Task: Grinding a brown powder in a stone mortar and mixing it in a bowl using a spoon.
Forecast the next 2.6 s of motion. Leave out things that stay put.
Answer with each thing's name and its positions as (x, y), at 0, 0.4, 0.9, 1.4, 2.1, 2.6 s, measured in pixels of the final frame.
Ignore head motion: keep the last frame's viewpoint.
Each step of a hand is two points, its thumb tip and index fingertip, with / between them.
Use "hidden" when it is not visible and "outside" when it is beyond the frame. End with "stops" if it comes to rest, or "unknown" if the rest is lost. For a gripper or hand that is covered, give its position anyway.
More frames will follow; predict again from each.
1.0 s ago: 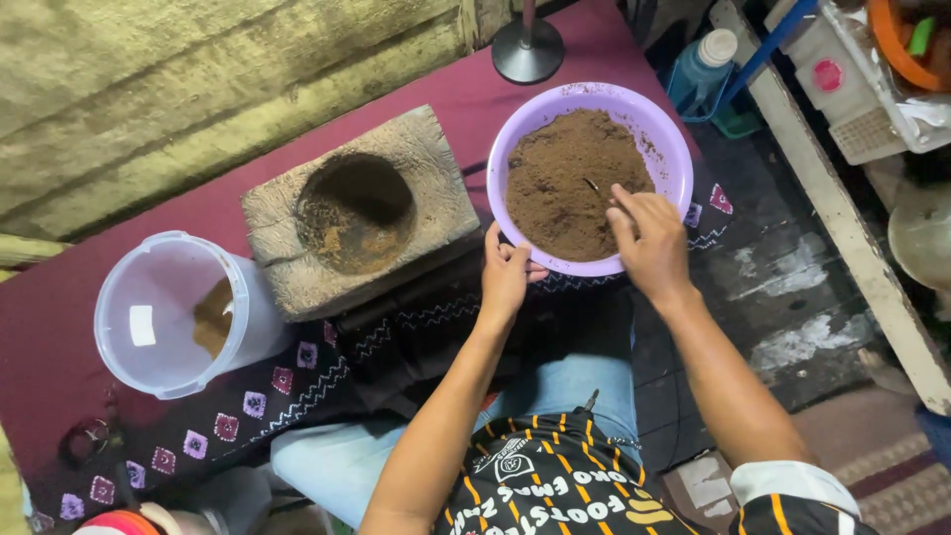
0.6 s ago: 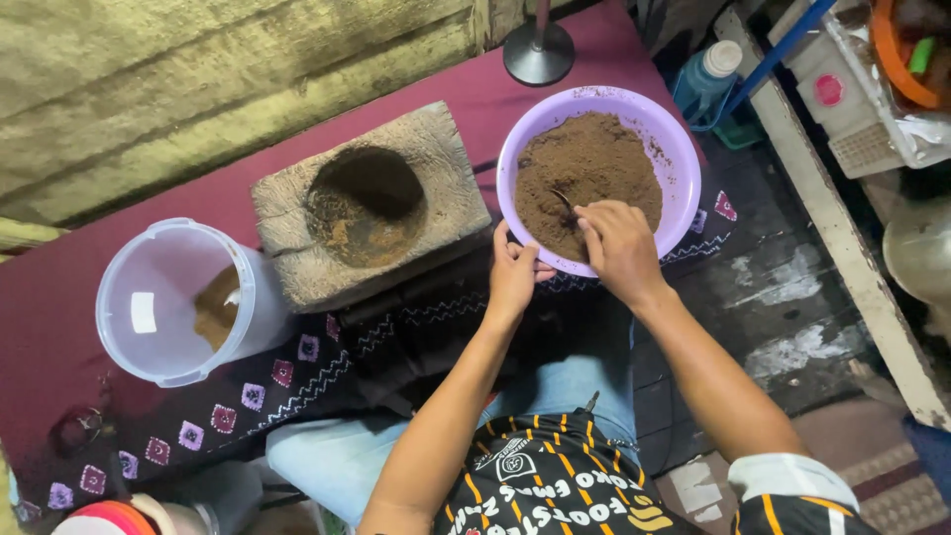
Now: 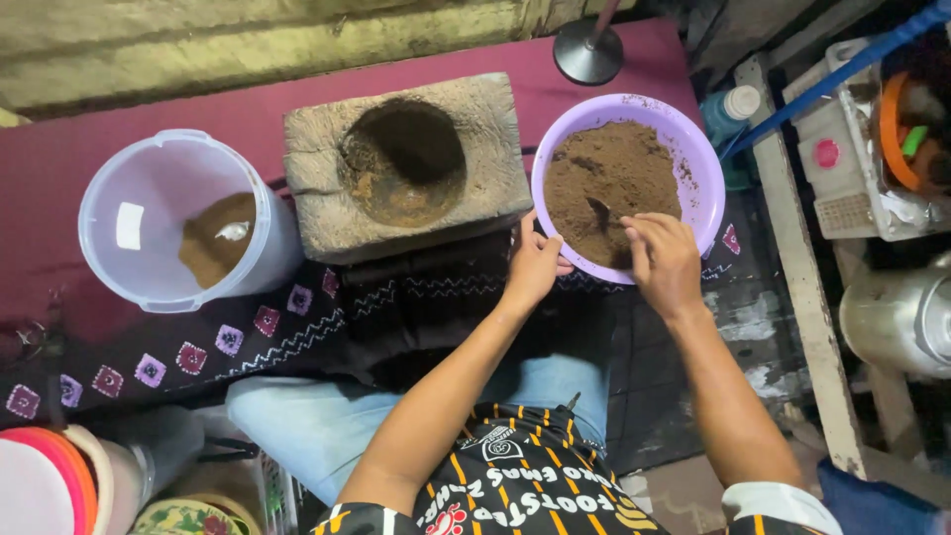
metal spoon: (609, 214) (641, 191) (633, 174) (671, 213) (664, 210) (680, 212)
right hand: (635, 232)/(629, 226) (657, 207)/(651, 207) (654, 175)/(649, 177) (679, 224)/(673, 221) (677, 220)/(674, 219) (689, 221)/(689, 222)

